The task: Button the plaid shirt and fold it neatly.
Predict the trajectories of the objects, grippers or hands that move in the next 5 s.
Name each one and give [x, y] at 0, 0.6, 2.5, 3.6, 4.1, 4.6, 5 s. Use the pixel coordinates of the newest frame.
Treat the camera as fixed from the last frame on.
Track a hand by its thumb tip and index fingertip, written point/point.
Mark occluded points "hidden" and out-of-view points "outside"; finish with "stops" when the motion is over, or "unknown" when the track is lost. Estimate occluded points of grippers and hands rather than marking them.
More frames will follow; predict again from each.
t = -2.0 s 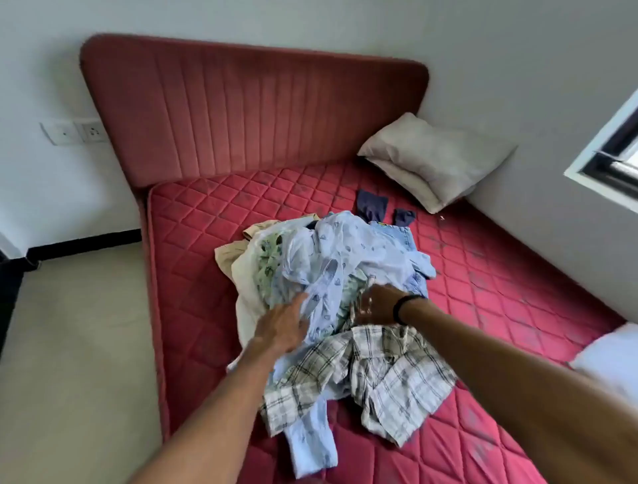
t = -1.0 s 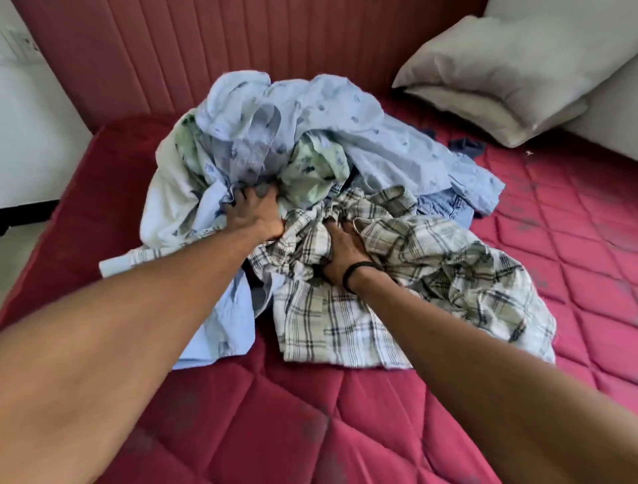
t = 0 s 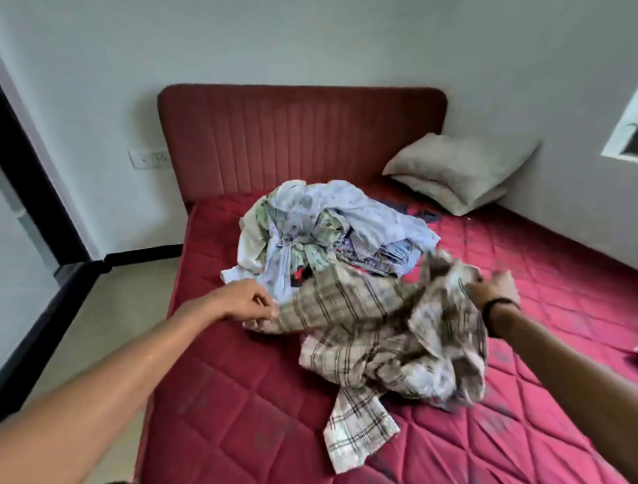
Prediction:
cream plaid shirt: [399, 334] [402, 359] [338, 384] [334, 437] [354, 427] [341, 413] [303, 395]
left hand: [271, 317]/[267, 318] [446, 328]/[434, 325] [290, 297]/[278, 289] [316, 359]/[314, 322] [284, 353]/[289, 347] [231, 387]/[211, 371] [234, 290]/[239, 290]
right hand: [461, 282]/[482, 285] [455, 333]/[466, 326] [383, 375]/[385, 374] [357, 378]/[371, 351] [446, 305]/[443, 295] [295, 323]/[288, 323] [257, 298]/[242, 289]

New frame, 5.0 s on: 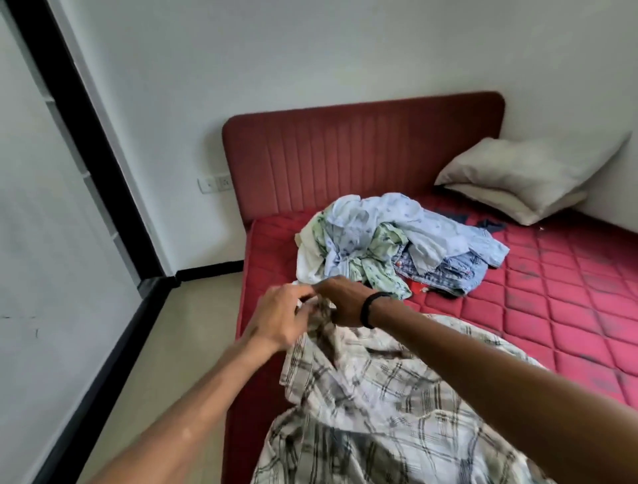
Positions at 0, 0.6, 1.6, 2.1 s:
cream plaid shirt: [384, 414] [442, 206] [470, 98] outside
left hand: [313, 305]/[315, 305] [308, 122]/[308, 74] outside unknown
right hand: [331, 313]/[315, 304] outside outside unknown

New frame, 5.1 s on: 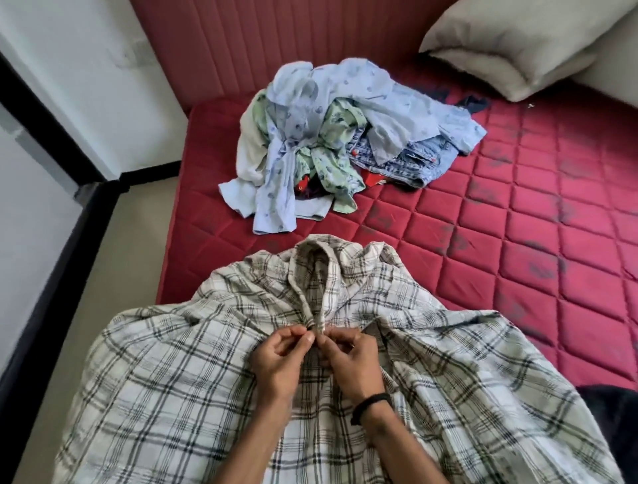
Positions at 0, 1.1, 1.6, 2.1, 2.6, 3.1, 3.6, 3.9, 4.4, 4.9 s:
cream plaid shirt: [319, 384] [312, 381] [313, 379] [316, 375] [306, 380] [311, 350] [229, 303] [147, 195] outside hidden
left hand: [310, 338]/[304, 332] [308, 337]/[302, 332] [309, 333]/[306, 328] [305, 329]/[302, 319] [301, 320]/[301, 306] [282, 276]/[292, 248] [196, 202]/[170, 180] outside unknown
right hand: [320, 338]/[320, 338] [313, 340]/[317, 339] [315, 339]/[315, 340] [313, 336]/[314, 340] [312, 320]/[305, 332] [350, 260]/[339, 226] [357, 195]/[358, 178] [256, 165]/[229, 159] outside unknown

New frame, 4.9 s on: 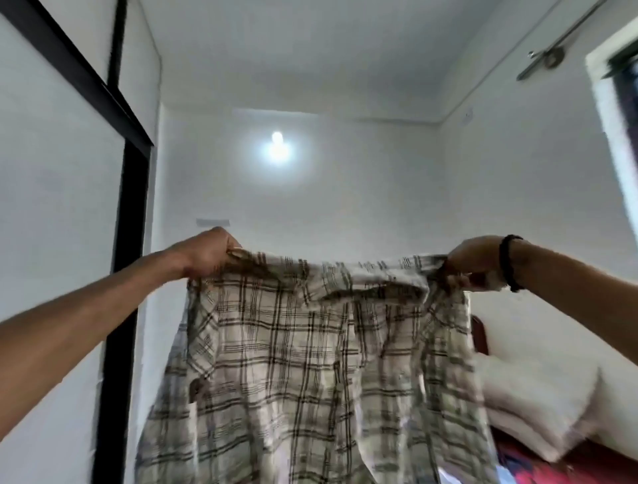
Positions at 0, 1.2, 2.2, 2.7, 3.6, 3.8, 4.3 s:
cream plaid shirt: [324, 369] outside outside outside outside outside outside
left hand: [268, 267]/[232, 275] outside outside outside outside outside outside
right hand: [447, 274]/[446, 277] outside outside outside outside outside outside

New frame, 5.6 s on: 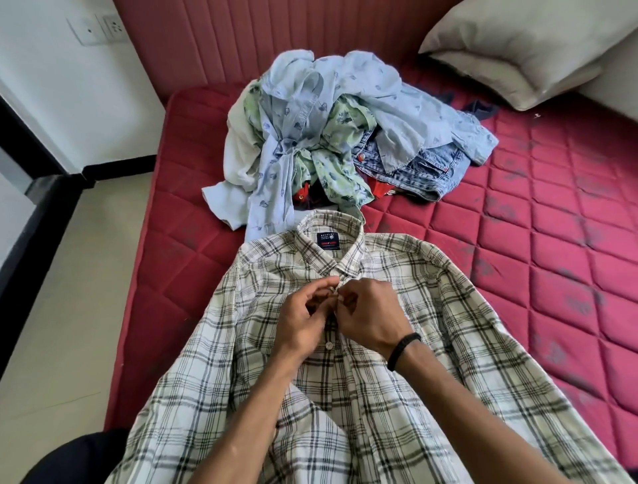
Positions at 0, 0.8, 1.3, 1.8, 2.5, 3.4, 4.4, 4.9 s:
cream plaid shirt: [339, 364] [349, 419] [352, 390] [352, 398] [351, 396] [357, 407] [349, 424] [349, 397]
left hand: [329, 302]/[334, 277] [310, 456]/[291, 448] [324, 377]/[327, 365] [332, 364]/[329, 357] [343, 366]/[339, 353] [345, 371]/[341, 360] [338, 360]/[338, 351] [339, 307]/[333, 299]
right hand: [339, 300]/[339, 303] [361, 391]/[369, 395] [354, 368]/[355, 378] [363, 374]/[357, 379] [364, 358]/[357, 366] [353, 364]/[351, 372] [346, 366]/[348, 379] [352, 324]/[357, 327]

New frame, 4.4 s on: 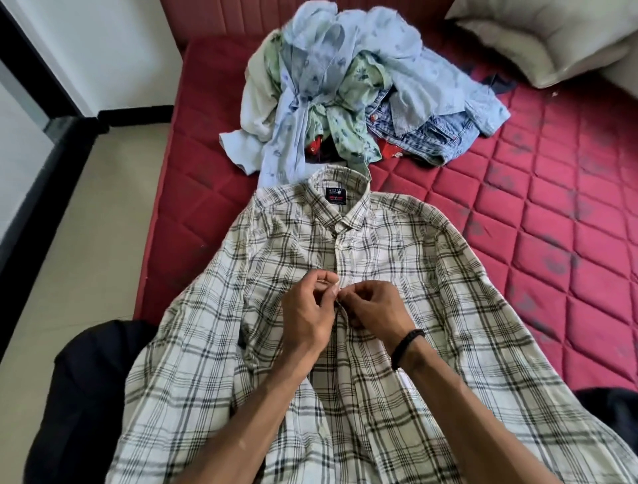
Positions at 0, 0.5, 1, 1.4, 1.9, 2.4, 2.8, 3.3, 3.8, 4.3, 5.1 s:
cream plaid shirt: [339, 334] [341, 317] [343, 330] [348, 329] [347, 353] [350, 342] [346, 340] [346, 341] [340, 321] [345, 344] [347, 343]
left hand: [335, 284]/[335, 276] [340, 244]/[335, 237] [337, 304]/[341, 294] [335, 305]/[338, 303] [347, 321]/[344, 310] [343, 322]/[342, 314] [342, 314]/[340, 315] [339, 305]/[338, 298] [343, 271]/[337, 270] [335, 341]/[342, 325] [342, 339]/[339, 331]
right hand: [341, 290]/[342, 301] [349, 258]/[353, 261] [371, 312]/[365, 317] [366, 320]/[371, 330] [351, 329]/[359, 333] [347, 325]/[349, 328] [348, 330]/[352, 332] [346, 308]/[345, 318] [337, 314]/[349, 292] [372, 350]/[368, 352] [348, 333]/[348, 342]

